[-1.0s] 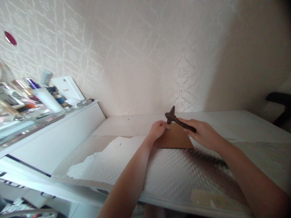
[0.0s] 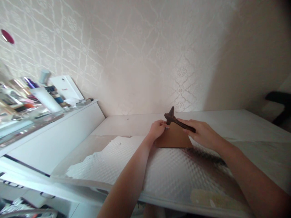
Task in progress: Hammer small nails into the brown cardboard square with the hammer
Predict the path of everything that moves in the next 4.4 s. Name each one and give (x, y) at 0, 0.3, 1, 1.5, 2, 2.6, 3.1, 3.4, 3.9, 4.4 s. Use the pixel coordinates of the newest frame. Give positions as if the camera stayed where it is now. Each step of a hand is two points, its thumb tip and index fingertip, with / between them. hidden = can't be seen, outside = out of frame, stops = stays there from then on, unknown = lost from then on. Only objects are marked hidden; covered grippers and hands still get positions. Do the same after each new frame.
dark long-handled hammer: (188, 127) (188, 129) (188, 127) (187, 129) (188, 126) (186, 128) (183, 130) (187, 124) (198, 127) (192, 126)
right hand: (186, 130)/(176, 119) (186, 130)/(176, 121) (186, 129)/(176, 119) (186, 131)/(175, 121) (186, 129)/(177, 119) (184, 130)/(175, 120) (182, 131)/(172, 122) (187, 127)/(185, 115) (190, 125)/(186, 119) (188, 127)/(180, 120)

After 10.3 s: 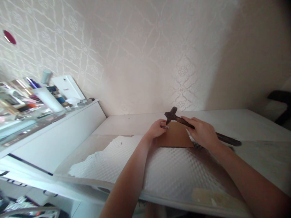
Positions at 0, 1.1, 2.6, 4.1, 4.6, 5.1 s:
dark long-handled hammer: (194, 127) (194, 128) (209, 126) (220, 133) stops
left hand: (164, 132)/(168, 124) (164, 131)/(168, 124) (160, 123)/(162, 120) (155, 119)/(157, 117) (129, 118)/(127, 117) (129, 118)/(129, 119)
right hand: (188, 127)/(181, 118) (188, 127)/(181, 118) (200, 123)/(201, 116) (178, 131)/(176, 125) stops

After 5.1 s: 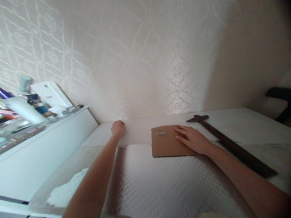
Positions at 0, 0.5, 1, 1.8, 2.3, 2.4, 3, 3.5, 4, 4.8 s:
dark long-handled hammer: (223, 137) (223, 137) (223, 137) (223, 137) (223, 137) (223, 137) (223, 137) (213, 128) (194, 134) (188, 134)
small metal nail: (124, 124) (174, 118) (165, 127) hidden hidden hidden hidden hidden hidden hidden
left hand: (123, 124)/(123, 124) (170, 116)/(170, 117) (163, 124)/(164, 124) (167, 132)/(168, 131) (167, 133)/(168, 132) (167, 133)/(168, 132) (167, 133)/(168, 132) (164, 130)/(167, 130) stops
right hand: (177, 136)/(175, 129) (176, 136)/(173, 129) (176, 137)/(174, 129) (177, 139)/(174, 130) (176, 138)/(174, 130) (177, 139)/(174, 130) (200, 125)/(201, 119) (208, 124)/(209, 116) (185, 133)/(179, 124) (184, 135)/(175, 127)

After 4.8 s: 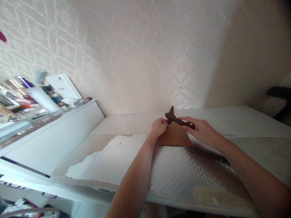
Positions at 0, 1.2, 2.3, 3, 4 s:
left hand: (166, 124)/(168, 123) (167, 128)/(168, 123) (167, 128)/(168, 123) (168, 128)/(169, 123) (170, 133)/(170, 125)

